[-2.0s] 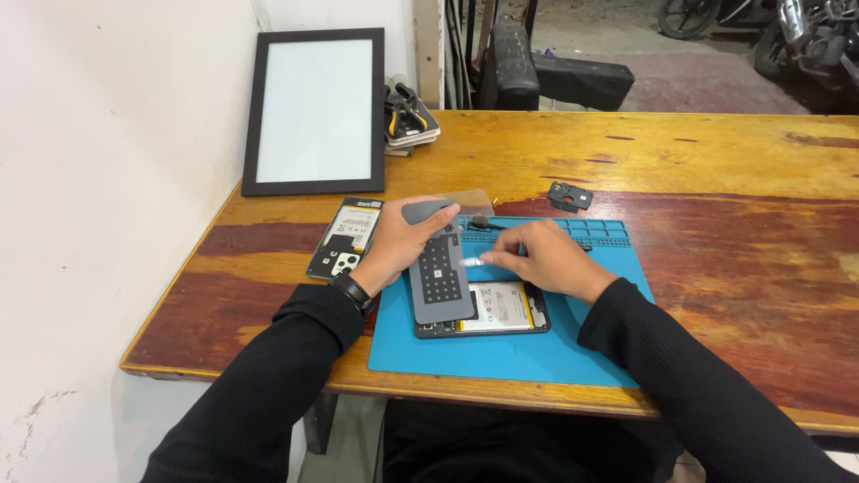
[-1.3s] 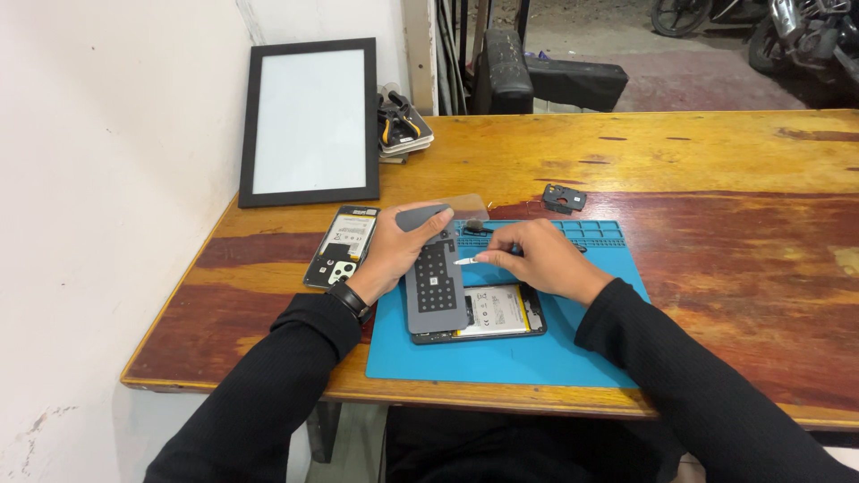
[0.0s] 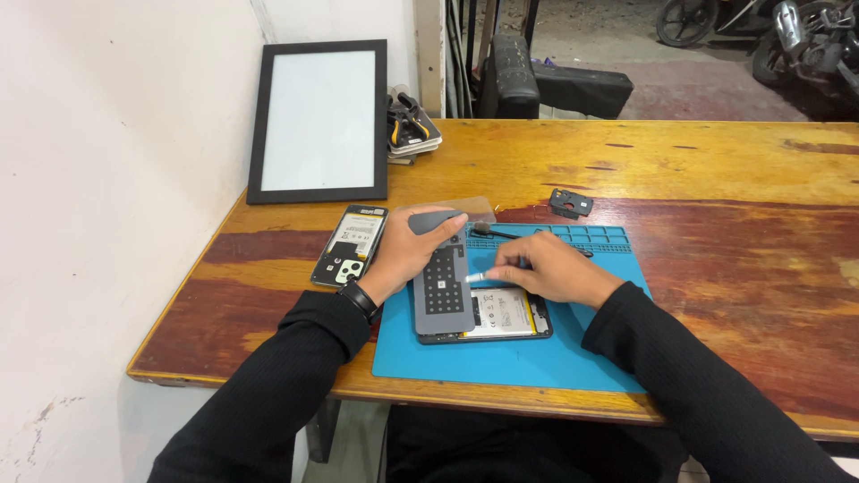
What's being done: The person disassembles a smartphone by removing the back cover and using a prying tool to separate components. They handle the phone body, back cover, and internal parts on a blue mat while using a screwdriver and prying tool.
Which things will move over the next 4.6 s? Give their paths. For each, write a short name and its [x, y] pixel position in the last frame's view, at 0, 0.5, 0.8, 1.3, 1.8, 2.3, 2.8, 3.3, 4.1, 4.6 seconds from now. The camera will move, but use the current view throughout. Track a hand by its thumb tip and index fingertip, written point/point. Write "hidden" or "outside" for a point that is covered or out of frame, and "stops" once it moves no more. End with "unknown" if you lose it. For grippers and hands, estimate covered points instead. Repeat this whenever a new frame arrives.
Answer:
gray phone back cover: [440, 274] [439, 271] [438, 272] [439, 273] [447, 260] [448, 239] [448, 236] [445, 237] stops
metal blade prying tool: [483, 276] [482, 269] [485, 279] [485, 272] [481, 256] [489, 247] [494, 238] [491, 245] [492, 241] [495, 236]
left hand: [463, 221]/[461, 221] [459, 217]/[458, 216] [458, 220]/[455, 217] [460, 221]/[458, 219] [458, 220]/[459, 213] [469, 235]/[466, 228] [466, 233]/[463, 226] [467, 234]/[464, 227] [465, 239]/[464, 233] [464, 241]/[462, 235]
right hand: [488, 277]/[503, 282] [489, 270]/[507, 278] [489, 278]/[508, 286] [491, 272]/[516, 284] [488, 257]/[497, 262] [492, 245]/[508, 264] [497, 238]/[511, 259] [495, 247]/[513, 263] [497, 237]/[517, 258] [500, 231]/[521, 255]

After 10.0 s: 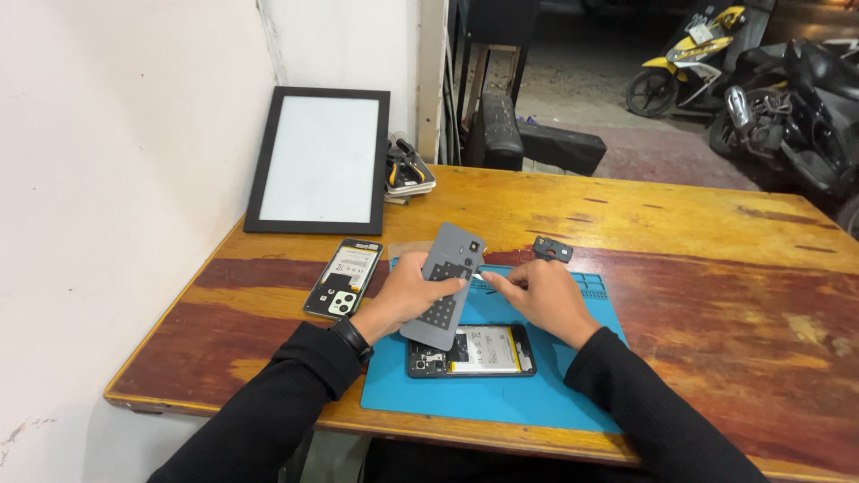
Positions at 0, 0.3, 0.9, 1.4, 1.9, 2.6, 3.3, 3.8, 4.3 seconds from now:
metal blade prying tool: [482, 279] [485, 275] [484, 279] [475, 287] [470, 285] [470, 282] [466, 287] [465, 292] [462, 294]
left hand: [461, 282]/[461, 278] [464, 282]/[462, 277] [464, 284]/[462, 281] [460, 282]/[460, 277] [454, 268]/[453, 265] [455, 272]/[453, 267] [455, 272]/[452, 266] [456, 271]/[453, 264] [458, 262]/[442, 269]
right hand: [487, 278]/[511, 299] [489, 277]/[512, 296] [490, 281]/[518, 305] [479, 287]/[514, 314] [474, 286]/[506, 312] [474, 283]/[508, 310] [471, 288]/[506, 315] [470, 295]/[504, 319] [468, 296]/[507, 322]

